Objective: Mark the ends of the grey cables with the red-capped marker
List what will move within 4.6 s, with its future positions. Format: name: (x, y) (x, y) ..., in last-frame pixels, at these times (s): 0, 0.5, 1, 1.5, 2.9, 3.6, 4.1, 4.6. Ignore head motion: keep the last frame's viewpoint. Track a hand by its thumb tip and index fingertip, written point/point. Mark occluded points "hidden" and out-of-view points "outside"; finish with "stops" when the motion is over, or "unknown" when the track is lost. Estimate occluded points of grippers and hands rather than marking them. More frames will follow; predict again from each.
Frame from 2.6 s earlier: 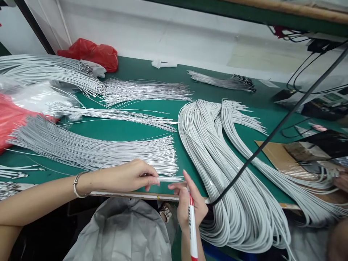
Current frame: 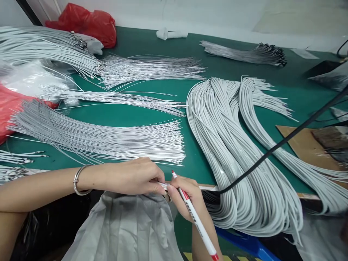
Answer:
white marker with red cap: (196, 217) (187, 221) (207, 209) (197, 201) (193, 211) (218, 169) (212, 196) (213, 196)
small bunch of thin grey cables: (84, 178) (92, 171) (90, 166) (93, 164) (102, 185) (129, 168) (110, 92) hidden
left hand: (168, 192)/(159, 199) (172, 174)/(161, 185) (166, 177)/(158, 185) (167, 178)/(158, 184) (175, 179)/(170, 188) (129, 170)/(130, 177) (125, 92)/(131, 95) (140, 124)/(134, 125)
right hand: (166, 186)/(172, 199) (175, 181)/(176, 164) (196, 181)/(191, 182) (179, 174)/(174, 183) (182, 185)/(174, 180) (225, 177)/(210, 179) (199, 166)/(190, 158) (198, 167)/(192, 160)

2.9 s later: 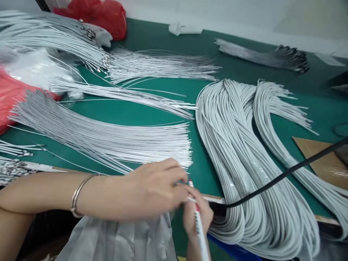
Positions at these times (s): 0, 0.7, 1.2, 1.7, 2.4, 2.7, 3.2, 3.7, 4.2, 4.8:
white marker with red cap: (199, 226) (236, 187) (221, 212) (221, 211) (227, 214) (214, 202) (213, 232) (199, 229) (200, 225) (187, 235)
small bunch of thin grey cables: (101, 188) (132, 174) (116, 87) hidden hidden hidden hidden hidden hidden hidden
small bunch of thin grey cables: hidden hidden hidden (108, 124) (110, 128) (108, 157) (96, 171) (86, 170) (83, 170) (89, 167)
left hand: (183, 192)/(175, 200) (131, 177)/(132, 185) (132, 88)/(138, 91) (145, 123)/(139, 123) (143, 130)/(137, 134) (130, 168)/(123, 172) (172, 186)/(156, 194) (173, 191)/(160, 199) (172, 196)/(162, 204) (180, 185)/(167, 196)
right hand: (188, 195)/(179, 188) (245, 198)/(226, 197) (208, 176)/(198, 166) (206, 177)/(199, 168) (206, 174)/(199, 167) (198, 166)/(185, 168) (202, 192)/(206, 170) (180, 193)/(179, 182) (172, 188)/(175, 207) (176, 192)/(185, 173)

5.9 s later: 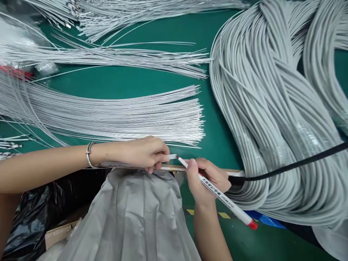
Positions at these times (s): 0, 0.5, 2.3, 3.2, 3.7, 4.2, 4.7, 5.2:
white marker with red cap: (217, 193) (215, 192) (222, 177) (246, 187) (252, 188) (224, 191) (231, 185) (233, 191)
small bunch of thin grey cables: (76, 151) (76, 151) (60, 81) hidden hidden hidden hidden hidden
small bunch of thin grey cables: hidden hidden hidden hidden (84, 97) (87, 119) (84, 117) (88, 134)
left hand: (169, 160)/(161, 169) (169, 161)/(160, 170) (59, 83)/(90, 94) unknown
right hand: (189, 160)/(186, 171) (187, 160)/(185, 172) (217, 156)/(193, 133) (229, 152)/(213, 146) (230, 153)/(216, 146) (213, 155)/(227, 124) (207, 140)/(197, 119) (206, 137)/(187, 120)

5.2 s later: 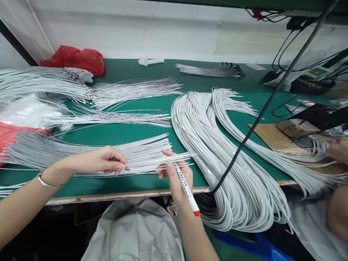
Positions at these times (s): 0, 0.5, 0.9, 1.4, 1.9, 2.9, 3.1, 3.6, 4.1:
white marker with red cap: (185, 187) (187, 191) (187, 193) (185, 192) (193, 207) (196, 210) (195, 211) (194, 211) (192, 205)
small bunch of thin grey cables: (109, 165) (110, 167) (109, 170) (102, 180) (99, 182) (90, 197) (90, 199) (89, 199) (84, 199)
left hand: (126, 168)/(121, 176) (127, 168)/(120, 176) (128, 170)/(119, 178) (153, 182)/(147, 188) (161, 178)/(151, 189) (171, 193)/(163, 198) (171, 194)/(162, 197) (168, 192)/(159, 195) (164, 192)/(152, 202)
right hand: (166, 160)/(160, 153) (161, 165)/(161, 153) (160, 168)/(161, 155) (164, 165)/(160, 170) (180, 179)/(184, 159) (169, 185)/(174, 200) (167, 187)/(173, 203) (166, 187)/(174, 201) (166, 183)/(172, 199)

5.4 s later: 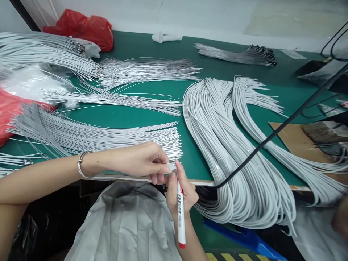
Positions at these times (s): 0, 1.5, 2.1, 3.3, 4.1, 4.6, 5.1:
white marker with red cap: (181, 212) (186, 211) (198, 199) (189, 209) (198, 192) (193, 192) hidden
small bunch of thin grey cables: (90, 171) (94, 171) (94, 174) (93, 173) (98, 170) (102, 172) (102, 172)
left hand: (172, 173)/(164, 183) (173, 172)/(163, 184) (173, 179)/(163, 188) (172, 171)/(164, 180) (164, 175)/(156, 180) stops
right hand: (171, 175)/(176, 157) (175, 174)/(180, 156) (173, 174)/(172, 180) (176, 173)/(178, 155) (180, 170)/(178, 175) (177, 170)/(172, 175) unknown

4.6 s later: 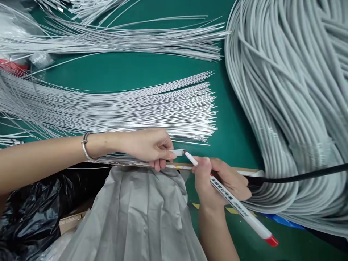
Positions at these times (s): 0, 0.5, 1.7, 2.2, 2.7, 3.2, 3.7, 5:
white marker with red cap: (231, 198) hidden (242, 208) (229, 222) (143, 254) (214, 221) (259, 189) (255, 186)
small bunch of thin grey cables: (87, 159) (87, 160) (81, 159) (6, 191) (30, 217) (58, 156) outside hidden
left hand: (177, 160)/(168, 167) (177, 161)/(167, 166) (178, 162)/(166, 168) (200, 182)/(166, 196) unknown

